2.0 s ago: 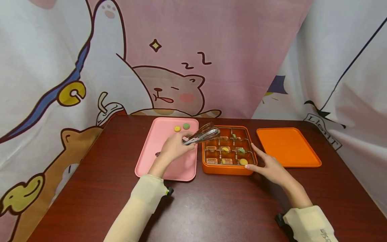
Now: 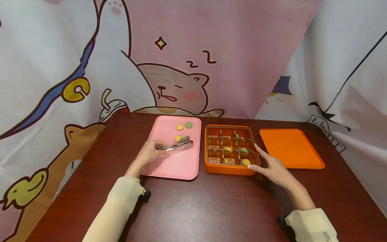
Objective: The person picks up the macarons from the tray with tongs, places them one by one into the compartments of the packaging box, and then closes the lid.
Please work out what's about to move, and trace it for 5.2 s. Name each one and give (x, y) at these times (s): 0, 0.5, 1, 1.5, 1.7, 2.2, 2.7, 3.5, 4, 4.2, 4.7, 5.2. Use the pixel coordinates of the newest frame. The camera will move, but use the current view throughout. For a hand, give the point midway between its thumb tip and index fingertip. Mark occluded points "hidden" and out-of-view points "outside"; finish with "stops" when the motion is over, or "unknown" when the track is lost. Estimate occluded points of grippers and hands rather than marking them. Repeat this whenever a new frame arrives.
metal tongs: (167, 148) (167, 148) (168, 145) (176, 139) (178, 138) (184, 135) (193, 132) (205, 132) (207, 133) (208, 133) (205, 132) (195, 133)
green macaron: (187, 143) (187, 143) (187, 138) (194, 133) (196, 131) (203, 128) (213, 125) (225, 126) (226, 128) (227, 137) stops
left hand: (172, 151) (172, 151) (172, 147) (178, 141) (181, 140) (188, 137) (197, 134) (209, 133) (212, 134) (213, 134) (211, 135) (201, 135)

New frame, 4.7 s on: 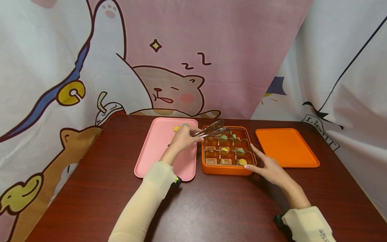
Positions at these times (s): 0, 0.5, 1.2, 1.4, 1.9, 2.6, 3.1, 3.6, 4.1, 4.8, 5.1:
metal tongs: (201, 133) (191, 135) (167, 138) (161, 140) (156, 144) (156, 145) (157, 144) (161, 139) (174, 135) (189, 134) (191, 135)
yellow macaron: (175, 140) (175, 140) (175, 140) (175, 140) (175, 140) (175, 139) (174, 136) (180, 131) (194, 127) (207, 128) (209, 129)
left hand: (207, 135) (197, 136) (171, 140) (166, 141) (161, 145) (160, 146) (159, 146) (164, 142) (179, 136) (193, 135) (195, 136)

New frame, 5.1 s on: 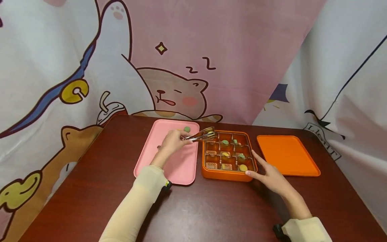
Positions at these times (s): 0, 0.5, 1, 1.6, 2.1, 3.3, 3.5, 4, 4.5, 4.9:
metal tongs: (192, 138) (189, 136) (175, 132) (163, 138) (163, 138) (164, 139) (166, 138) (169, 137) (179, 143) (184, 147)
yellow macaron: (211, 133) (211, 141) stops
yellow macaron: (178, 131) (178, 131) (178, 131) (178, 131) (178, 131) (178, 127) (179, 126) (187, 126) (198, 134) (203, 140)
left hand: (196, 139) (193, 137) (180, 134) (168, 137) (167, 139) (168, 139) (169, 140) (173, 140) (183, 145) (187, 150)

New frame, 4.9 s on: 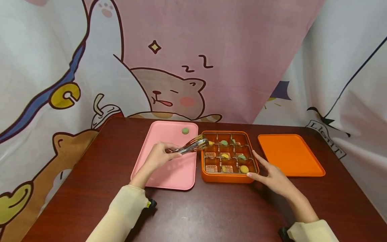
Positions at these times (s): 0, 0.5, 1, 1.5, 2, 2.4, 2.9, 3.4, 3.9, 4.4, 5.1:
metal tongs: (182, 150) (184, 153) (186, 152) (180, 145) (175, 140) (171, 136) (170, 136) (169, 138) (169, 139) (168, 139) (165, 138)
yellow macaron: (202, 142) (206, 145) (211, 156) stops
left hand: (185, 153) (189, 155) (191, 155) (185, 148) (181, 142) (179, 138) (175, 138) (175, 140) (175, 140) (173, 141) (171, 139)

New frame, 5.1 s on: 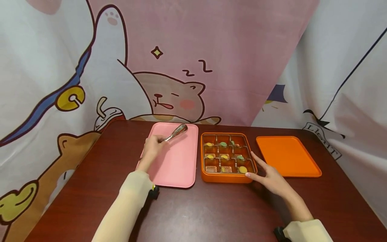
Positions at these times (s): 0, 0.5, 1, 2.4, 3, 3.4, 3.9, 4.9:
metal tongs: (166, 139) (171, 141) (177, 148) (184, 161) (179, 160) (172, 160) (164, 158) (143, 158)
green macaron: (183, 128) (187, 131) (196, 140) (209, 169) stops
left hand: (171, 140) (173, 144) (180, 153) (190, 166) (185, 163) (180, 162) (173, 161) (150, 160)

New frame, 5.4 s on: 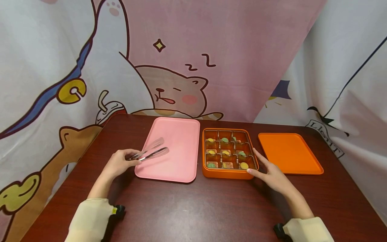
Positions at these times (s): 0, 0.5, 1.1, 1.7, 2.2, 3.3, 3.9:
metal tongs: (138, 157) (138, 158) (137, 158) (134, 163) stops
left hand: (145, 158) (141, 160) (142, 156) (151, 149) (172, 145) (244, 158) (284, 177)

